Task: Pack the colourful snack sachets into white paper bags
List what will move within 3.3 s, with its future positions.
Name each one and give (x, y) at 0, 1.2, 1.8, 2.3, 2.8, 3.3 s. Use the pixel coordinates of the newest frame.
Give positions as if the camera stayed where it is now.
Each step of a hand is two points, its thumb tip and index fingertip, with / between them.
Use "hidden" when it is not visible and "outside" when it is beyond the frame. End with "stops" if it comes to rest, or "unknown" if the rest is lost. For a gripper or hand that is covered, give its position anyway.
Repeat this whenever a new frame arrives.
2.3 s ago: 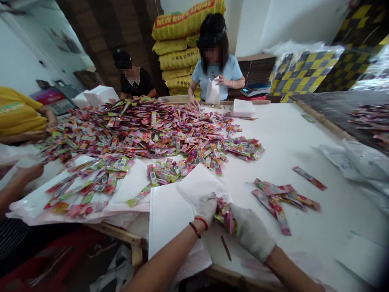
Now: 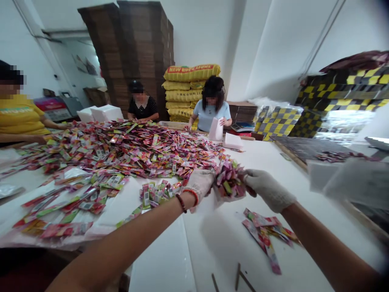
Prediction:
white padded bag: (221, 195) (208, 219) (210, 220) (215, 225) (213, 214) (230, 217)
left hand: (215, 173)/(214, 181) (238, 243)/(236, 243) (230, 239)/(233, 227) (219, 250)/(228, 236) (198, 234)/(196, 241) (210, 212)/(209, 221)

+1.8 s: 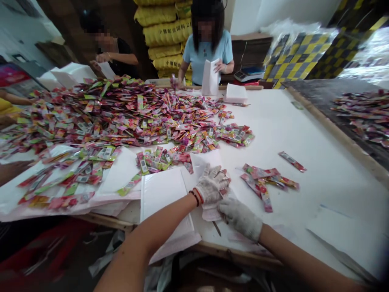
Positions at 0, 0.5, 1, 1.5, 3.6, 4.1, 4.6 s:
white padded bag: (208, 178) (212, 183) (211, 174) (228, 175) hidden hidden hidden
bunch of colourful snack sachets: (266, 182) (266, 182) (266, 182) (266, 182) (227, 187) (224, 186) (223, 188)
left hand: (227, 193)/(231, 182) (216, 201)/(225, 190) (196, 192)/(196, 197) (207, 172)/(206, 180) unknown
right hand: (223, 211)/(221, 216) (243, 226)/(231, 224) (233, 191)/(236, 198) (240, 174)/(237, 174) (233, 166)/(234, 162) (227, 177)/(231, 174) (234, 201)/(238, 197)

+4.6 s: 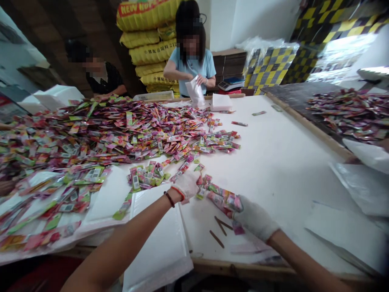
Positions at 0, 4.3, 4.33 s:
left hand: (196, 185)/(198, 182) (178, 162)/(176, 156) (177, 162)/(176, 157)

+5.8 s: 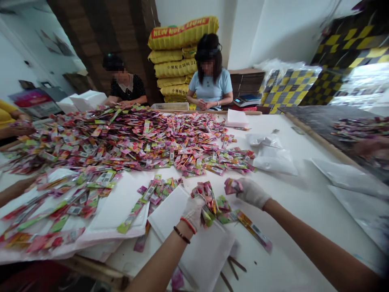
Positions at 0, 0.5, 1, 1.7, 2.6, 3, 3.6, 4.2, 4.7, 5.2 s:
white padded bag: (193, 239) (182, 229) (180, 225) (173, 229) (178, 223) (178, 224) (179, 213) (172, 216) (178, 220) (209, 224)
bunch of colourful snack sachets: (213, 197) (235, 234) (221, 246) (214, 239) (213, 245) (213, 239) hidden hidden (221, 234) (227, 203)
left hand: (213, 197)/(208, 197) (222, 222)/(225, 220) (206, 242)/(207, 243) (205, 234)/(207, 237) (206, 234)/(205, 235) (208, 232)/(210, 233) (214, 238)/(216, 237) (216, 244)/(216, 242) (206, 225)/(210, 226) (206, 197)/(206, 204)

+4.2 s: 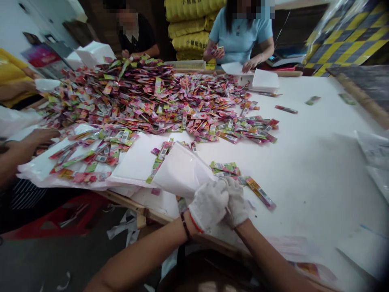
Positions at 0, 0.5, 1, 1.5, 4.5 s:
white padded bag: (184, 174) (190, 178) (221, 184) (225, 156) (219, 192)
bunch of colourful snack sachets: hidden (229, 192) (245, 160) (228, 126) hidden
left hand: (224, 198)/(223, 197) (216, 182)/(219, 184) (222, 153)/(221, 161) (218, 122)/(209, 133) (217, 210)/(230, 197)
right hand: (221, 190)/(220, 185) (241, 186)/(235, 175) (250, 151)/(246, 155) (260, 118)/(272, 129) (264, 246)/(253, 238)

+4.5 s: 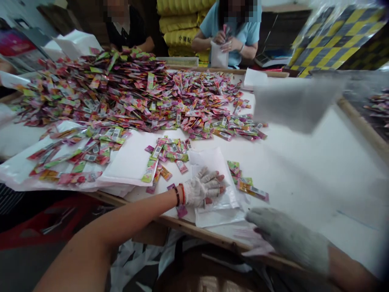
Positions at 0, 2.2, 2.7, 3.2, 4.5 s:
large heap of colourful snack sachets: (222, 126) hidden (214, 158) (213, 154) (217, 161)
pale backing strips with a sachet: (270, 237) (270, 237) (270, 237) (270, 237) (336, 250)

